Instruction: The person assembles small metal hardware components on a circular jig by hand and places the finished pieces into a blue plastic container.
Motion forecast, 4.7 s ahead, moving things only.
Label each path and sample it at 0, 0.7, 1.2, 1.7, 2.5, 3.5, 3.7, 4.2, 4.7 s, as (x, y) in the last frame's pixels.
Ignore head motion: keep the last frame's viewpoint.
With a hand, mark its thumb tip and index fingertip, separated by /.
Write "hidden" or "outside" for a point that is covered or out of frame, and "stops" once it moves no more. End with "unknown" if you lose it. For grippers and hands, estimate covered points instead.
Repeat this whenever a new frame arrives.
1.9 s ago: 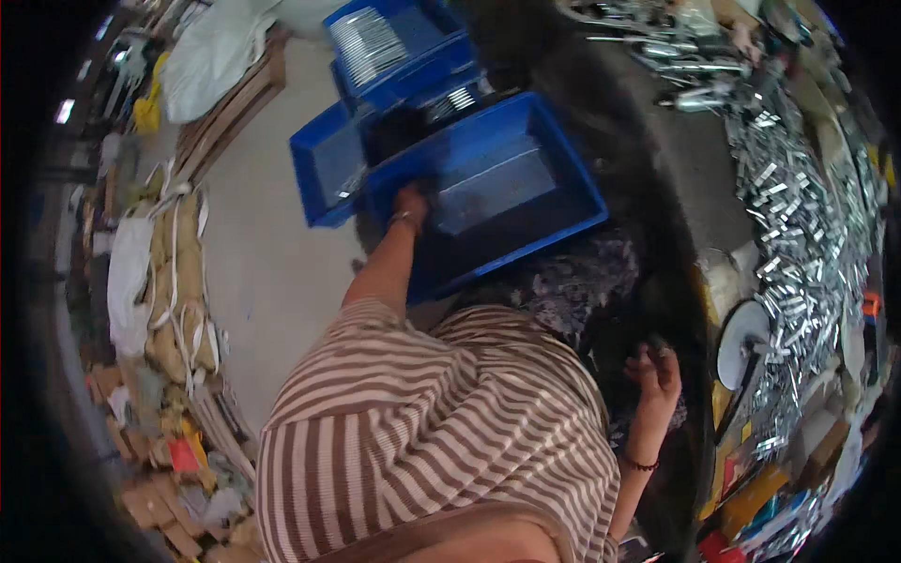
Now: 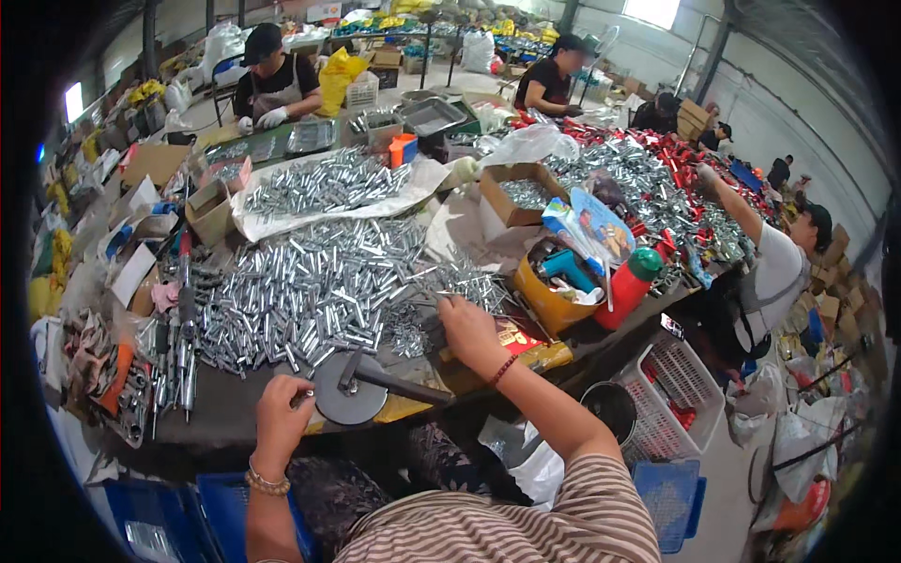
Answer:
silver metal sleeve: (301, 396) (350, 403) (344, 410) (347, 412) (347, 409) (341, 408) (340, 414) (351, 406) (350, 406)
left hand: (309, 398)/(308, 388) (348, 408)/(343, 399) (341, 416)/(338, 406) (340, 418)/(339, 408) (341, 415)/(340, 408) (337, 415)/(335, 410) (335, 423)/(331, 418) (345, 410)/(343, 405) (339, 412)/(341, 407)
right hand: (452, 316)/(447, 306) (394, 403)/(393, 397) (385, 408)/(382, 401) (387, 410)/(382, 404) (444, 317)/(447, 310) (363, 402)/(354, 392) (363, 411)/(353, 401) (370, 396)/(369, 389) (366, 403)/(358, 395)

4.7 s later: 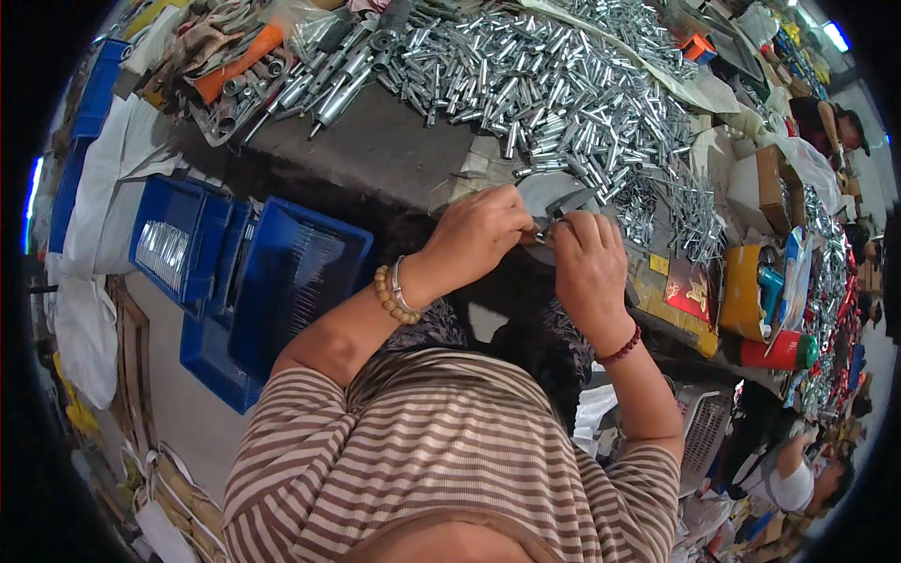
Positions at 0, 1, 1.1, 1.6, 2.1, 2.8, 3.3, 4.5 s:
small dark hammer: (577, 205) (595, 243) (600, 250) (581, 224) stops
silver metal sleeve: (536, 235) (532, 234) (532, 235) (529, 236) (526, 233) (285, 297) hidden hidden
thin metal rod: (557, 246) (568, 256) (566, 256) (558, 248) (527, 277) hidden hidden hidden
left hand: (517, 232)/(524, 228) (519, 235)/(523, 226) (518, 235)/(524, 226) (517, 238)/(522, 228) (511, 250)/(507, 207) (292, 294)/(282, 291) (284, 323)/(284, 331) (504, 147)/(508, 114)
right hand: (557, 245)/(557, 232) (606, 278)/(608, 253) (602, 282)/(600, 257) (587, 264)/(589, 251) (526, 301)/(533, 299) (494, 305)/(493, 274) (488, 309)/(485, 287) (517, 326)/(523, 303)

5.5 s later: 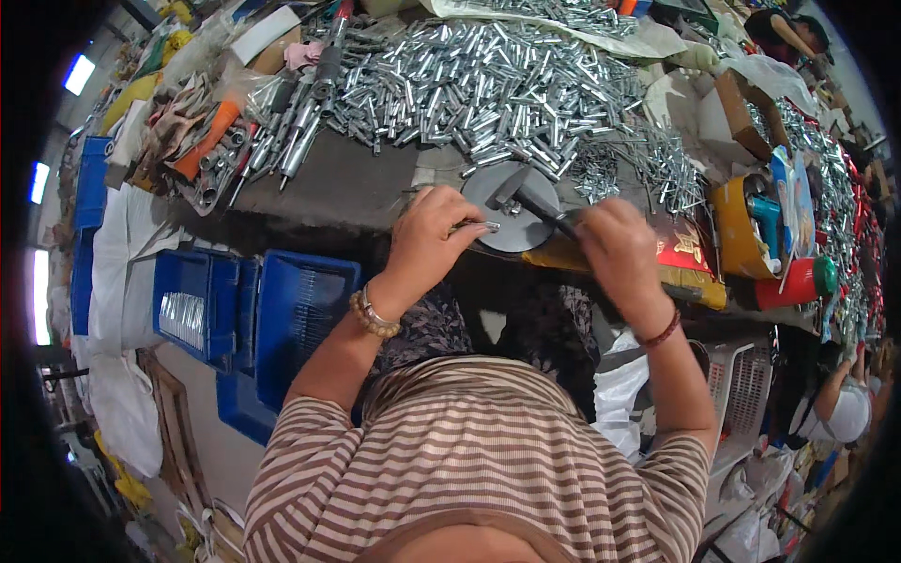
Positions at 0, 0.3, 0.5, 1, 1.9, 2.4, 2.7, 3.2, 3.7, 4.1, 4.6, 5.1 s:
small dark hammer: (536, 208) (536, 208) (536, 208) (536, 208) (536, 208) (536, 208) (536, 208) (536, 208) (536, 208) (536, 208) (551, 204) (530, 235)
right hand: (586, 227)/(590, 223) (531, 246)/(531, 238) (528, 240)/(530, 236) (523, 239)/(527, 232) (621, 220)/(630, 216) (619, 212)/(624, 215) (577, 210)/(577, 215) (498, 230)/(504, 219) (508, 224)/(520, 214) (509, 234)/(516, 225) (562, 226)/(560, 198) (557, 260)/(547, 243)

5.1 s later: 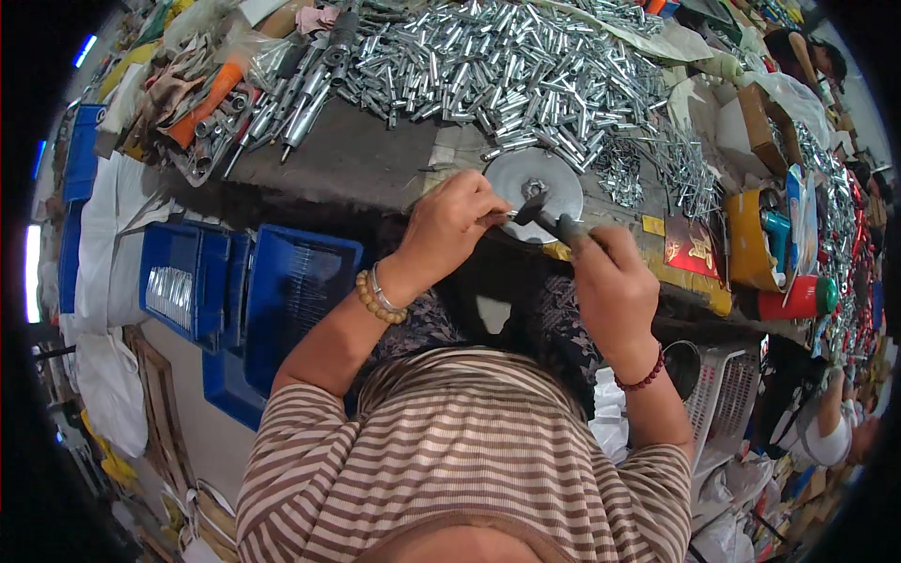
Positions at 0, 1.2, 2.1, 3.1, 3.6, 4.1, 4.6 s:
small dark hammer: (558, 227) (570, 196) stops
silver metal sleeve: hidden hidden hidden hidden (387, 119) (428, 158) (510, 217)
left hand: (498, 218)/(503, 209) (489, 231)/(477, 186) (288, 345)/(285, 348) (259, 248)/(254, 247) (398, 133)/(384, 117) (428, 163)/(434, 140) (508, 222)/(508, 208)
right hand: (582, 255)/(575, 237) (518, 287)/(524, 285) (492, 299)/(487, 286) (480, 311)/(480, 300) (516, 322)/(519, 301) (621, 252)/(627, 243) (665, 217)/(670, 199)

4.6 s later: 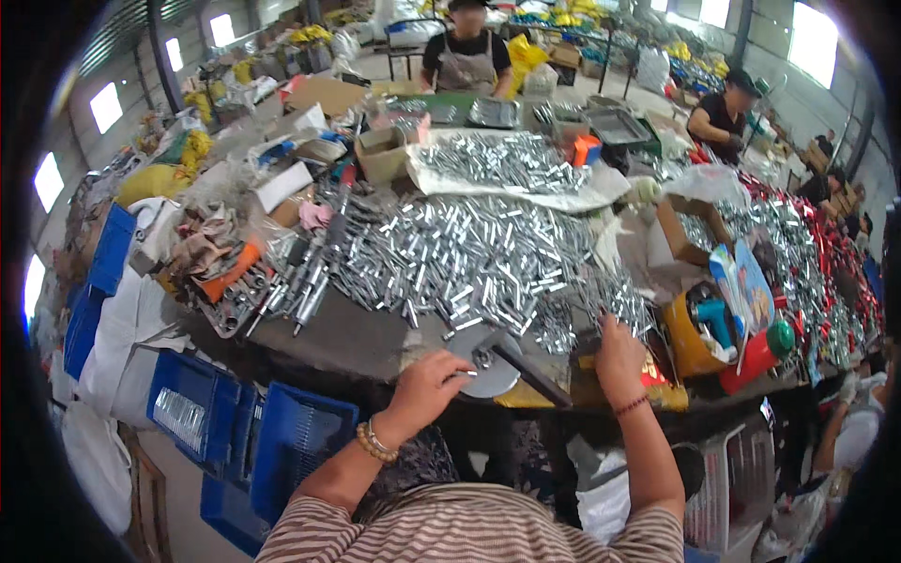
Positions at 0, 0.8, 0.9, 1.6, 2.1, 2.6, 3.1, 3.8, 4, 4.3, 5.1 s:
small dark hammer: (524, 367) (524, 367) (524, 367) (524, 367) (524, 367) (524, 367) (524, 367) (524, 367) (524, 367) (524, 367) (505, 360)
right hand: (606, 341)/(606, 325) (504, 387)/(506, 380) (504, 386)/(505, 380) (501, 379)/(499, 376) (518, 368)/(518, 363) (577, 308)/(580, 305) (508, 353)/(512, 347) (490, 373)/(483, 369) (484, 377)/(480, 372) (482, 380)/(476, 373) (524, 383)/(513, 364)

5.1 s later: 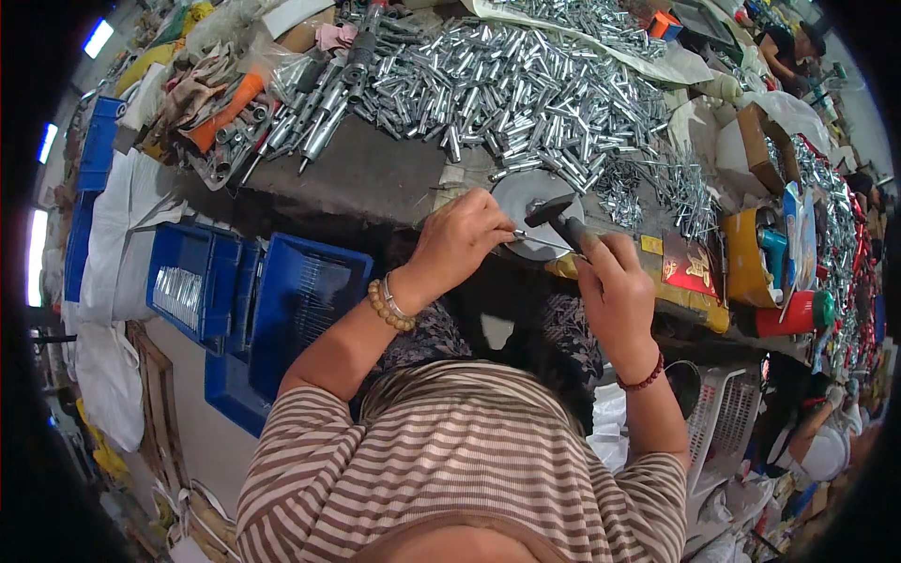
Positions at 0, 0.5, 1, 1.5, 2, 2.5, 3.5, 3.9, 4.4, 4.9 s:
silver metal sleeve: (515, 232) (520, 228) (516, 235) (511, 238) (478, 240) hidden hidden hidden hidden hidden
thin metal rod: (552, 245) (547, 242) (538, 247) (518, 279) (484, 284) hidden hidden hidden hidden hidden
left hand: (504, 235)/(504, 227) (505, 233)/(503, 225) (506, 237)/(504, 231) (489, 246)/(492, 217) (484, 266)/(470, 228) (287, 358)/(285, 357) (289, 357)/(287, 351) (295, 360)/(298, 343) (298, 350)/(299, 341) (299, 350)/(300, 340)
right hand: (584, 263)/(577, 236) (587, 267)/(585, 246) (559, 263)/(570, 254) (519, 301)/(528, 294) (486, 315)/(491, 301) (491, 318)/(486, 301) (492, 328)/(486, 318) (491, 335)/(485, 325) (484, 339)/(479, 330) (484, 341)/(479, 331)

